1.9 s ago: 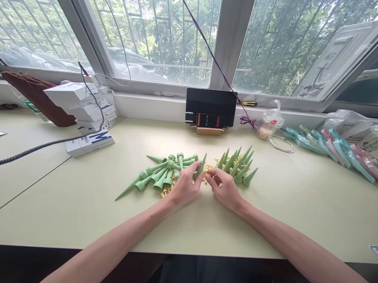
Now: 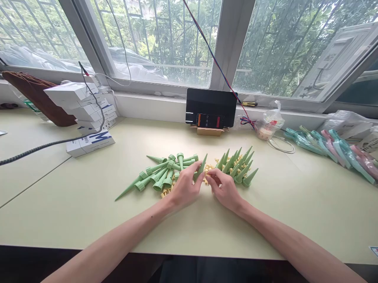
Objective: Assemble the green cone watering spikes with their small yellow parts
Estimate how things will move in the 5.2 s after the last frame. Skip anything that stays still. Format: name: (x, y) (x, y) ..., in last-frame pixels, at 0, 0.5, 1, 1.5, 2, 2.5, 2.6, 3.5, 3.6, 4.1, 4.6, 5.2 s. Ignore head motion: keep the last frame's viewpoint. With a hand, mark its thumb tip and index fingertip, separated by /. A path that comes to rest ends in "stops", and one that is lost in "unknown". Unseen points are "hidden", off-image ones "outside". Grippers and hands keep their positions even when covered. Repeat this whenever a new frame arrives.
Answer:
right hand: (207, 176)/(207, 179) (208, 176)/(208, 182) (209, 175)/(212, 185) (210, 174)/(211, 186) (208, 177)/(206, 179) (208, 178)/(206, 180) (207, 178)/(205, 180) (208, 176)/(210, 186) (208, 176)/(210, 186) (209, 175)/(210, 186) (207, 177)/(207, 180) (209, 177)/(210, 185)

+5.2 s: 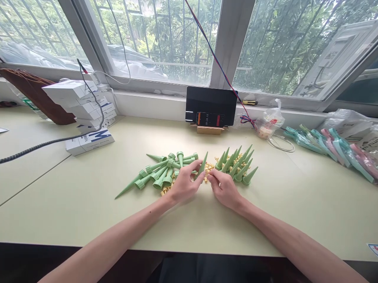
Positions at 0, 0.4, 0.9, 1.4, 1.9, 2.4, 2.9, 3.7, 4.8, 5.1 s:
green cone watering spike: (203, 165) (204, 167) (203, 165) (199, 163) (200, 164) (199, 164) (200, 165) (201, 168) (204, 174) (202, 169)
left hand: (206, 172)/(208, 165) (207, 173)/(209, 165) (206, 172)/(208, 165) (206, 167)/(205, 163) (208, 171)/(208, 165) (210, 173)/(208, 172) (208, 172)/(208, 172) (208, 173)/(207, 175) (205, 175)/(209, 176) (206, 174)/(205, 177)
right hand: (209, 175)/(210, 184) (210, 174)/(214, 185) (210, 172)/(213, 184) (208, 174)/(207, 175) (210, 172)/(209, 176) (210, 172)/(209, 175) (208, 173)/(206, 178) (209, 173)/(213, 183) (208, 173)/(214, 183) (208, 171)/(211, 183)

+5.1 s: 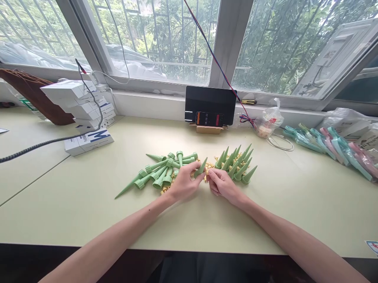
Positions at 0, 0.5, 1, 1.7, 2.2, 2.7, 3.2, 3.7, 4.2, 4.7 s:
left hand: (206, 173)/(204, 176) (209, 173)/(208, 172) (208, 175)/(208, 174) (207, 174)/(207, 177) (206, 174)/(208, 175) (205, 175)/(207, 175) (206, 174)/(210, 174) (206, 175)/(211, 173) (207, 173)/(207, 173) (207, 169)/(210, 164)

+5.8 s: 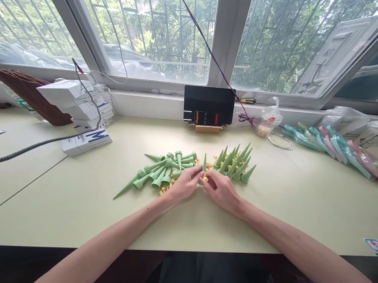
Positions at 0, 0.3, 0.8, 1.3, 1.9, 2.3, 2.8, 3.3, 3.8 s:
green cone watering spike: (204, 167) (205, 167) (204, 167) (204, 166) (204, 164) (204, 163) (205, 165) (206, 175) (205, 177)
small yellow valve part: (206, 179) (206, 179) (205, 179) (205, 179) (207, 170) (208, 168) (209, 168) hidden hidden
left hand: (207, 172)/(209, 178) (207, 173)/(210, 177) (207, 173)/(212, 175) (207, 172)/(210, 175) (208, 173)/(213, 165) (207, 173)/(210, 168) (205, 174)/(208, 169) (206, 179)/(210, 176) (210, 184)/(209, 178)
right hand: (203, 180)/(207, 184) (203, 181)/(206, 184) (203, 181)/(205, 184) (203, 180)/(205, 183) (210, 171)/(208, 171) (210, 170)/(208, 169) (211, 169)/(209, 170) (211, 172)/(209, 170) (212, 175)/(208, 177)

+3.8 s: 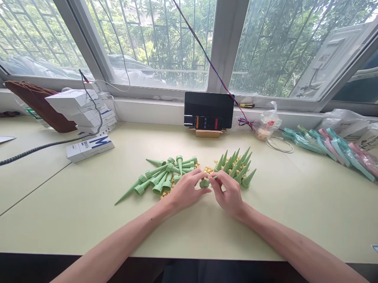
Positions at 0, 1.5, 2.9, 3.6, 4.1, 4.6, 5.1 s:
green cone watering spike: (206, 182) (210, 162) (211, 165) (212, 162) stops
left hand: (211, 189)/(210, 183) (206, 181)/(207, 184) (206, 184)/(209, 186) (209, 195)/(209, 199) (212, 196)/(200, 204) (208, 193)/(205, 200) (209, 193)/(204, 201)
right hand: (213, 179)/(209, 182) (210, 155)/(211, 160) (207, 147)/(210, 152) (183, 163)/(182, 159) (181, 171)/(177, 166) (182, 172)/(177, 165) (183, 173)/(176, 166)

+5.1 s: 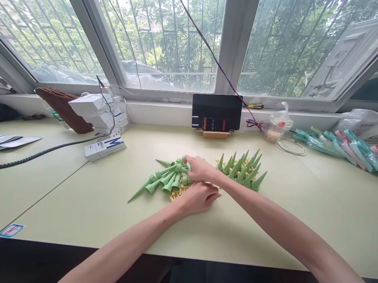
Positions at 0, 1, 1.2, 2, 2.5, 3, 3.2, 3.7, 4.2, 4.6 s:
green cone watering spike: (187, 167) (210, 166) (206, 170) (201, 173) (202, 174) (203, 174) (203, 174) (203, 174) (202, 176) (202, 177)
left hand: (217, 194)/(212, 202) (204, 162)/(207, 161) (203, 161)/(210, 161) (199, 159)/(205, 163) (202, 160)/(208, 166) (202, 161)/(208, 166) (203, 161)/(209, 166) (203, 161)/(207, 164) (203, 161)/(209, 166) (204, 163)/(210, 167)
right hand: (192, 173)/(185, 166) (215, 188)/(216, 189) (212, 192)/(211, 192) (215, 186)/(211, 181) (214, 186)/(212, 181) (215, 185)/(215, 185) (216, 184)/(216, 186) (217, 179)/(215, 181) (216, 181)/(214, 184) (217, 181)/(214, 185)

